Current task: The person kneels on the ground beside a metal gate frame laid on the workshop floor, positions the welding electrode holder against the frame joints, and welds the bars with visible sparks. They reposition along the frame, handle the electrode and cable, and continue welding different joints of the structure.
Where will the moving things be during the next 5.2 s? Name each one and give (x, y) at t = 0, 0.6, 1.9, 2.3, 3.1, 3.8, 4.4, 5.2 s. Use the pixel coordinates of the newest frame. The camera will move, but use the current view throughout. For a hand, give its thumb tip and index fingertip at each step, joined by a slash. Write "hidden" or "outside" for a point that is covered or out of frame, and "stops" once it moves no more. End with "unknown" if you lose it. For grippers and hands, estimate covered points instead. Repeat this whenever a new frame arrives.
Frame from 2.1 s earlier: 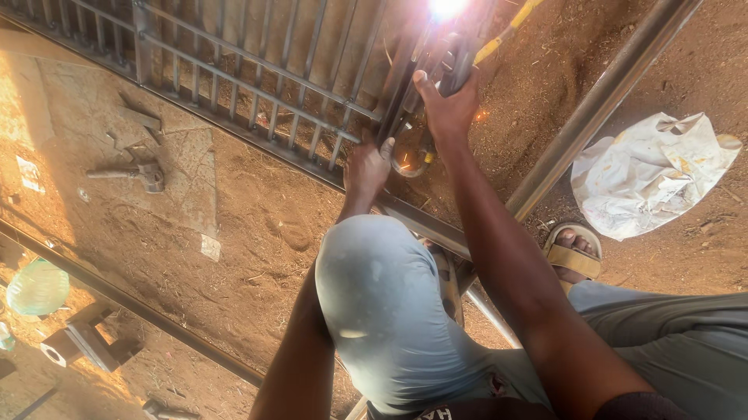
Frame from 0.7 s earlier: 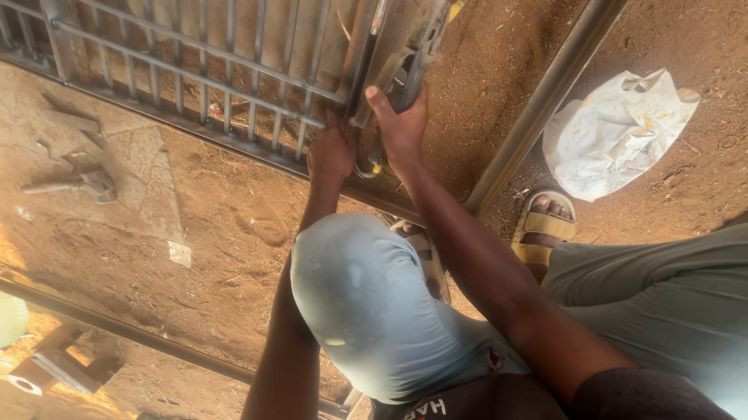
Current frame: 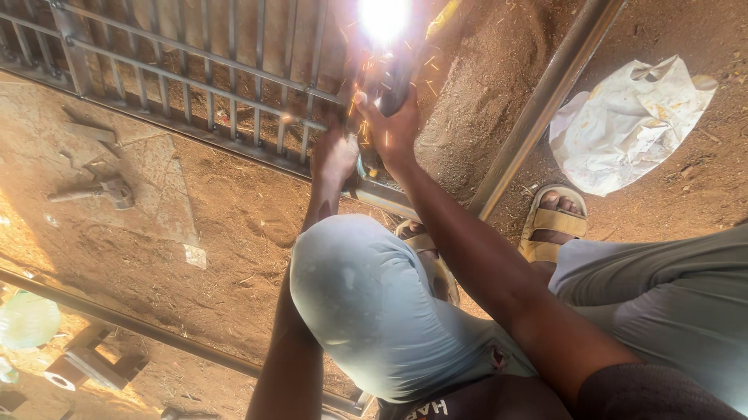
welding electrode holder with cable: (395, 77) (389, 83) (403, 75) (408, 54) (436, 29) (445, 30) (447, 38) (427, 65)
left hand: (354, 128)/(336, 118) (351, 121)/(332, 104) (416, 109)/(420, 108) (422, 71)/(431, 77) (439, 39)/(448, 41) (444, 35)/(447, 43) (448, 27)/(431, 28) (436, 78)/(429, 77)
right hand: (358, 98)/(386, 86) (351, 95)/(379, 82) (413, 111)/(424, 54) (410, 81)/(418, 40) (443, 50)/(458, 2) (446, 43)/(457, 26) (430, 30)/(440, 33) (433, 89)/(447, 50)

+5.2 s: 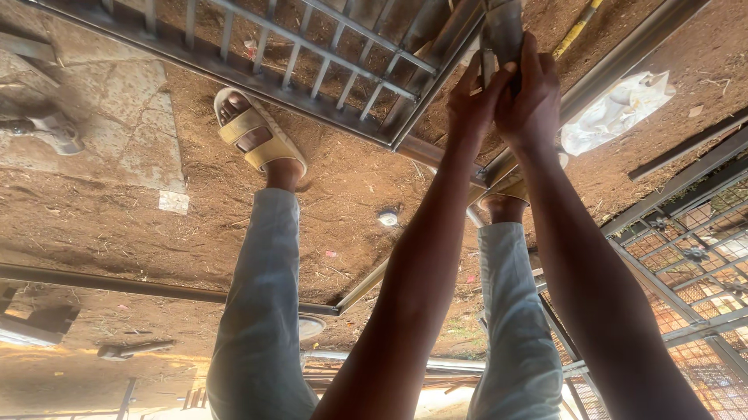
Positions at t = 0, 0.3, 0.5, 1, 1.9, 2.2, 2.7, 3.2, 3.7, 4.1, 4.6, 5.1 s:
welding electrode holder with cable: (503, 37) (511, 53) (511, 54) (513, 56) (470, 64) (473, 69) (487, 74) (483, 72) (482, 71) (487, 81) (484, 107) (546, 105)
left hand: (515, 58)/(484, 39) (514, 51)/(487, 35) (515, 57)/(487, 36) (515, 47)/(487, 27) (487, 87)/(454, 65) (483, 93)/(460, 73) (492, 87)/(469, 72) (494, 84)/(482, 68) (491, 86)/(482, 69) (482, 81)/(470, 64) (465, 171)/(465, 144) (446, 196)/(437, 187)
right hand: (510, 68)/(533, 32) (510, 57)/(515, 46) (511, 61)/(522, 27) (513, 56)/(509, 63) (482, 96)/(498, 63) (478, 105)/(498, 72) (488, 94)/(504, 60) (489, 92)/(507, 57) (485, 93)/(497, 62) (480, 94)/(488, 71) (465, 145)/(505, 103) (549, 137)/(565, 109)

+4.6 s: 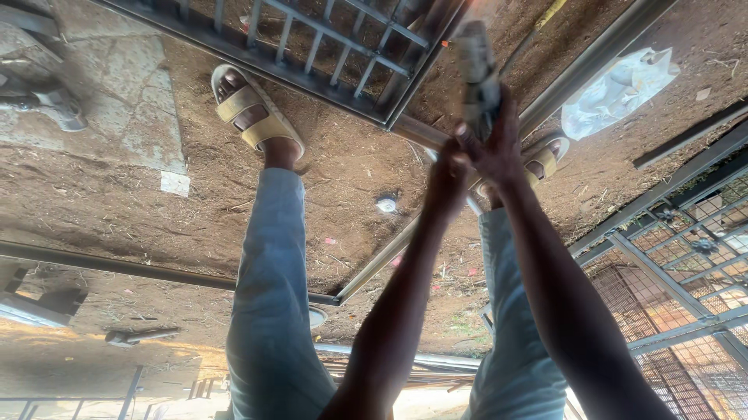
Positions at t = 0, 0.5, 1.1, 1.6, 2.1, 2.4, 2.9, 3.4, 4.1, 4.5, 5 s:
welding electrode holder with cable: (479, 84) (546, 89) (552, 109) (590, 94) (669, 78) (644, 57) (584, 68) (680, 108) outside outside hidden
left hand: (460, 150)/(462, 125) (445, 181)/(436, 173) (369, 189)/(365, 188) (381, 183)/(370, 183) (320, 123)/(294, 123) (365, 152)/(347, 151) (401, 182)/(400, 176) (387, 202)/(387, 211) (272, 377)/(245, 368) (438, 349)/(427, 345) outside
right hand: (460, 123)/(500, 80) (549, 120)/(566, 91) (543, 138)/(569, 114) (589, 123)/(615, 107) (674, 98)/(719, 72) (646, 88)/(685, 65) (573, 89)/(609, 35) (655, 133)/(697, 103) outside outside unknown

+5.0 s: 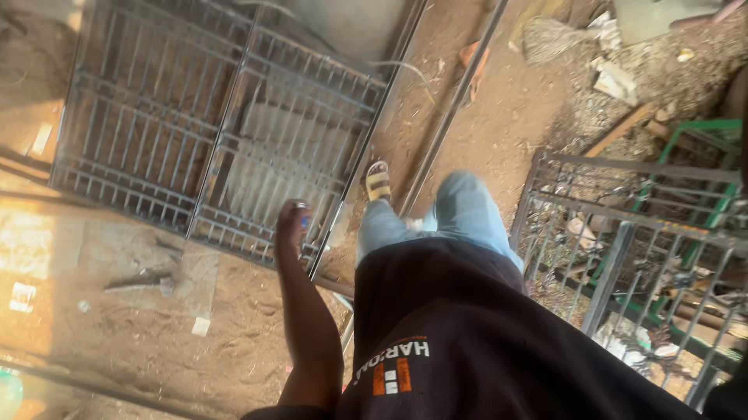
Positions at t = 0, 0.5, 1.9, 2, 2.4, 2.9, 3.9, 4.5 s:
small blue and silver tape measure: (303, 218) (345, 201) outside outside outside (420, 32) outside outside
left hand: (307, 208)/(307, 208) (339, 184)/(344, 193) outside outside outside (427, 40)/(412, 24) outside (434, 2)/(433, 2)

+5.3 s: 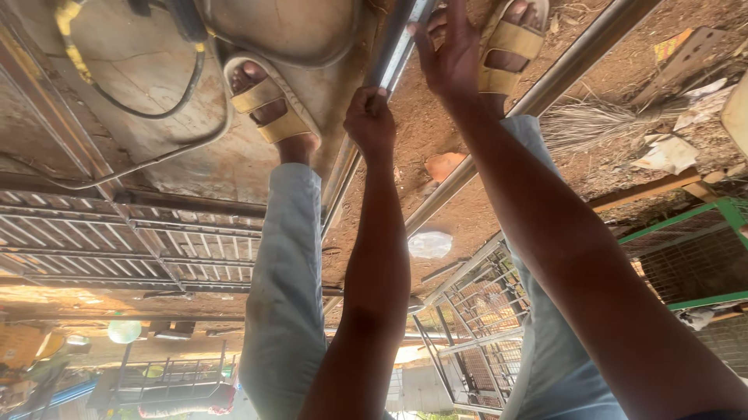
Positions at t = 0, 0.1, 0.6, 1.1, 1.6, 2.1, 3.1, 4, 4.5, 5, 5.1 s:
left hand: (380, 87)/(379, 88) (379, 87)/(379, 89) (378, 83)/(379, 84) (378, 89)/(380, 90) (382, 90)/(382, 91) (370, 94)/(369, 96) (375, 96)/(370, 101) (367, 92)/(363, 94) (364, 96)/(363, 97) (365, 86)/(367, 100) (361, 82)/(365, 99)
right hand: (413, 23)/outside (414, 24)/(432, 3) (410, 22)/(437, 0) (410, 31)/(435, 3) (396, 77)/(427, 38) (372, 116)/(403, 71) (370, 118)/(382, 66) (387, 124)/(393, 108) (403, 89)/(363, 107) (392, 77)/(359, 103) (390, 71)/(358, 102)

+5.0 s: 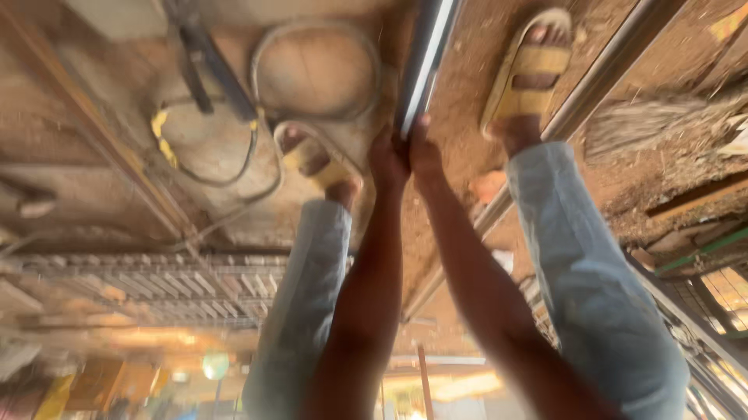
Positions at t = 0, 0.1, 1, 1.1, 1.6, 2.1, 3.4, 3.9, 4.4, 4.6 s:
small blue and silver tape measure: (399, 142) (399, 142) (401, 140) (401, 136) (468, 169) (523, 15) (510, 27) stops
left hand: (398, 125)/(402, 138) (394, 122)/(400, 137) (404, 125)/(399, 127) (403, 122)/(396, 116) (464, 169)/(444, 148) (442, 132)/(409, 113) (461, 116)/(428, 123) (465, 126)/(427, 112) (454, 120)/(434, 120) (457, 124)/(437, 122)
right hand: (422, 113)/(396, 141) (420, 108)/(395, 140) (425, 118)/(441, 69) (436, 98)/(446, 61) (470, 141)/(459, 137) (519, 14)/outside (455, 130)/(438, 87) (465, 116)/(435, 86) (463, 80)/(454, 61) (467, 84)/(451, 69)

